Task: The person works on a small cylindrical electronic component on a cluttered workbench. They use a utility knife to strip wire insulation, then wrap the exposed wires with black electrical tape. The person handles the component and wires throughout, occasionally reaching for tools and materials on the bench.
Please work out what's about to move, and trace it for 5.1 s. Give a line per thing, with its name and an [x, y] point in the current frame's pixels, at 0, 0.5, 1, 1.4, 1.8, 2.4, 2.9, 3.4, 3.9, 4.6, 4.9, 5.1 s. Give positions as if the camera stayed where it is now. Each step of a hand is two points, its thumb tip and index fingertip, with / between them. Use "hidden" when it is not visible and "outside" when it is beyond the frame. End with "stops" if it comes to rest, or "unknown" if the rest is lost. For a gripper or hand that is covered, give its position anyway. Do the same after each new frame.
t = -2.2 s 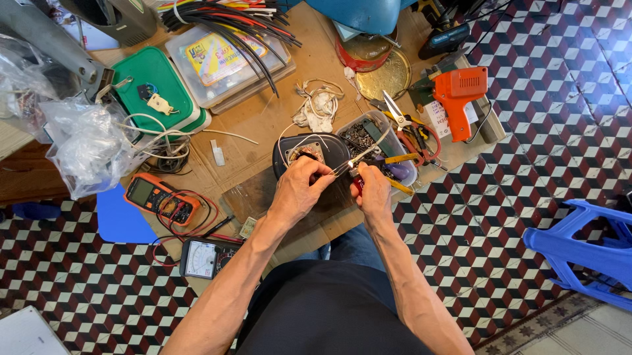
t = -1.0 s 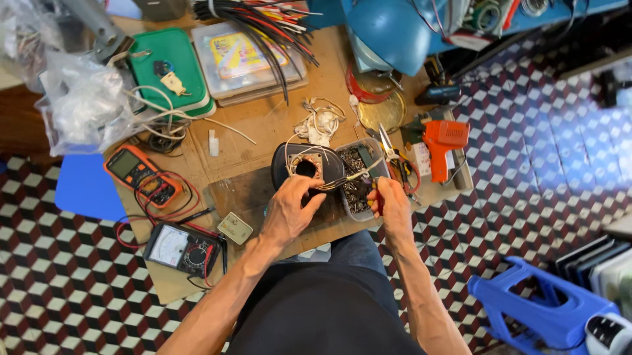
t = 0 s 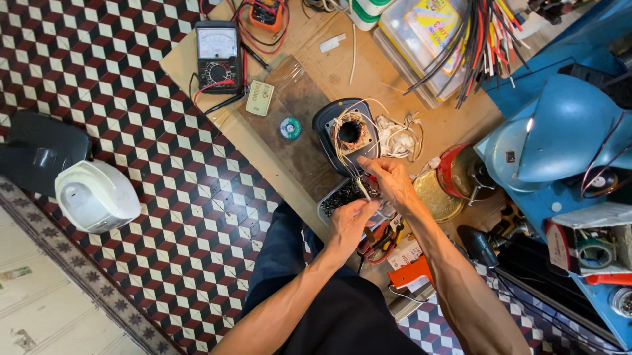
red lighter: [377, 196] [374, 186] [374, 184] [375, 185] [377, 186] [389, 220] [391, 231] [379, 225] [354, 219] [408, 242] [369, 249] [343, 238]
left hand: [375, 203]/[380, 203] [377, 204]/[383, 209] [377, 204]/[383, 204] [376, 204]/[383, 204] [376, 203]/[381, 206] [378, 203]/[382, 205] [367, 204]/[375, 192] [348, 176]/[356, 176] [354, 197]/[376, 189] [357, 210]/[347, 185] [347, 199]/[364, 181] [346, 179]/[384, 168]
right hand: [363, 161]/[367, 180] [372, 166]/[371, 172] [372, 166]/[372, 172] [371, 164]/[372, 174] [372, 161]/[372, 170] [396, 200]/[384, 200] [396, 211]/[389, 214] [385, 207]/[376, 208] [362, 201]/[349, 201] [432, 222]/[404, 225] [373, 226]/[360, 231] [343, 223]/[336, 224]

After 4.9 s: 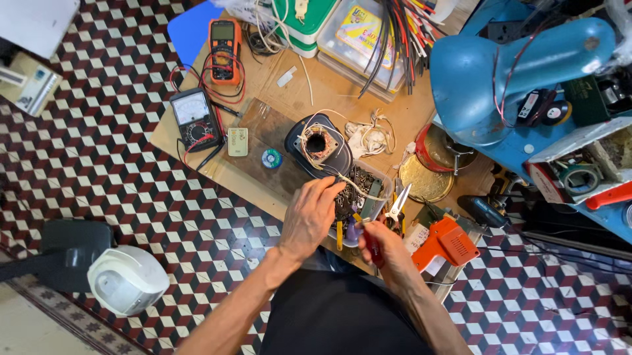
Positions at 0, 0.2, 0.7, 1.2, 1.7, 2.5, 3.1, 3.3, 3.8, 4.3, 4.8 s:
red lighter: [373, 245] [345, 242] [332, 223] [317, 200] [316, 196] [319, 191] [314, 200] [312, 204] [313, 195] [313, 193] [304, 204]
left hand: [332, 204]/[339, 182] [326, 187]/[356, 165] [349, 177]/[351, 171] [352, 182]/[349, 178] [352, 179]/[347, 178] [368, 165]/[357, 164] [302, 160]/[309, 150] [304, 159]/[306, 152] [299, 163]/[303, 156] [297, 162]/[301, 155] [301, 152]/[306, 148]
right hand: [368, 222]/[359, 231] [341, 228]/[335, 232] [344, 206]/[330, 207] [335, 185]/[317, 191] [331, 182]/[317, 189] [337, 185]/[325, 184] [334, 189]/[323, 187] [332, 193]/[317, 195] [333, 185]/[318, 187] [332, 185]/[317, 187] [319, 196]/[315, 190]

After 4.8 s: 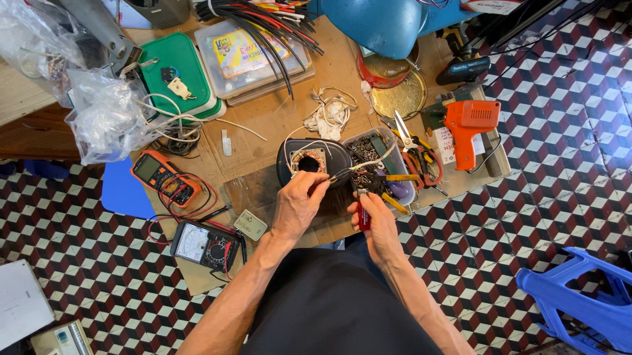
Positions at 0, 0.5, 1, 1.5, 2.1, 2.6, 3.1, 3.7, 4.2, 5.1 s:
red lighter: [362, 212] [352, 207] [347, 202] [349, 207] [346, 207] [347, 204] [343, 203] [346, 201] [343, 198] [349, 198]
right hand: [366, 195]/[356, 195] [350, 182]/[343, 200] [351, 180]/[340, 193] [350, 182]/[342, 199] [352, 183]/[338, 197] [353, 181]/[338, 194] [350, 183]/[336, 192] [348, 177]/[339, 195] [348, 180]/[339, 191] [353, 178]/[345, 189]

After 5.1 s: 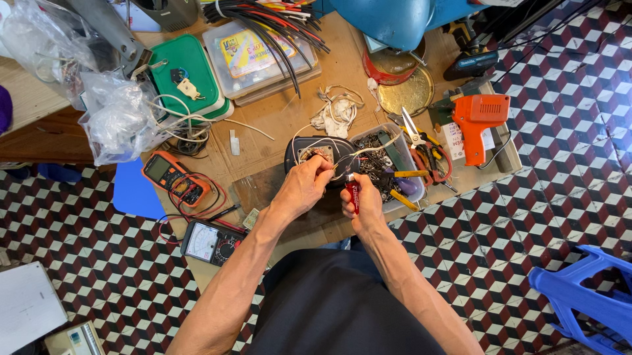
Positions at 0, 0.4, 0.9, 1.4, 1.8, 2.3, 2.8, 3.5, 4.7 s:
red lighter: [354, 193] [361, 188] [358, 187] [363, 186] [360, 193] [347, 188] [356, 189] [394, 151] hidden
copper-wound motor stator with white lead cord: [316, 160] [315, 160] [315, 161] [315, 160] [316, 159] [316, 160] [319, 163] [325, 172] [327, 176]
left hand: [330, 172]/[329, 168] [331, 174]/[329, 171] [333, 180]/[330, 178] [333, 185]/[333, 181] [333, 182]/[332, 179] [330, 173]/[329, 173] [334, 177]/[333, 176] [347, 216]/[344, 208] [373, 193]/[373, 189]
right hand: [357, 174]/[350, 185] [367, 169]/[357, 177] [362, 170]/[350, 175] [368, 168]/[359, 180] [363, 172]/[354, 185] [350, 167]/[338, 178] [366, 167]/[351, 179] [391, 157]/[390, 152] [401, 149]/[399, 145]

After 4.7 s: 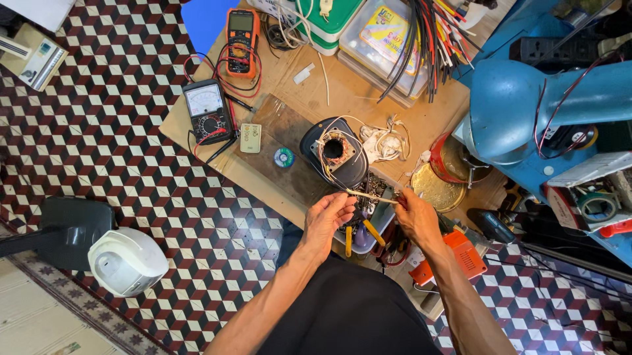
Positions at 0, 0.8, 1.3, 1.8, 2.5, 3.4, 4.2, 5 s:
copper-wound motor stator with white lead cord: [334, 149] [336, 148] [330, 147] [329, 148] [335, 148] [329, 131] [329, 122] [328, 122]
left hand: [342, 197]/[346, 196] [326, 169]/[334, 177] [327, 169]/[335, 172] [327, 169]/[332, 172] [330, 170]/[333, 169] [314, 149]/[321, 138] [303, 145]/[298, 133] [313, 139]/[315, 115]
right hand: [395, 202]/[399, 199] [408, 226]/[403, 215] [412, 221]/[413, 210] [420, 232]/[421, 224] [371, 193]/[376, 185] [325, 162]/[332, 157] [325, 150]/[331, 147] [320, 141]/[325, 137]

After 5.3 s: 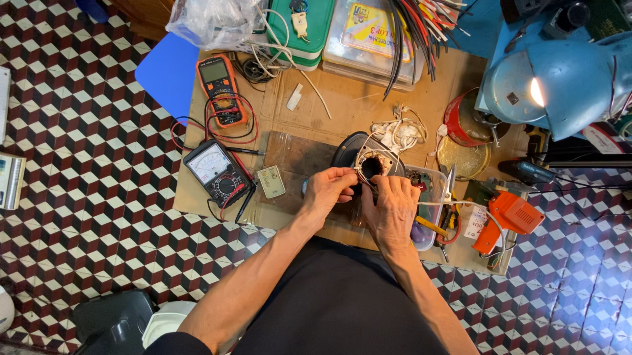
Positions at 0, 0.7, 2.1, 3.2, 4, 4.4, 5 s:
right hand: [365, 188]/[374, 180] [366, 184]/[370, 181] [367, 182]/[369, 180] [369, 190]/[372, 185] [377, 199]/[385, 187] [372, 192]/[377, 184] [373, 191]/[376, 183]

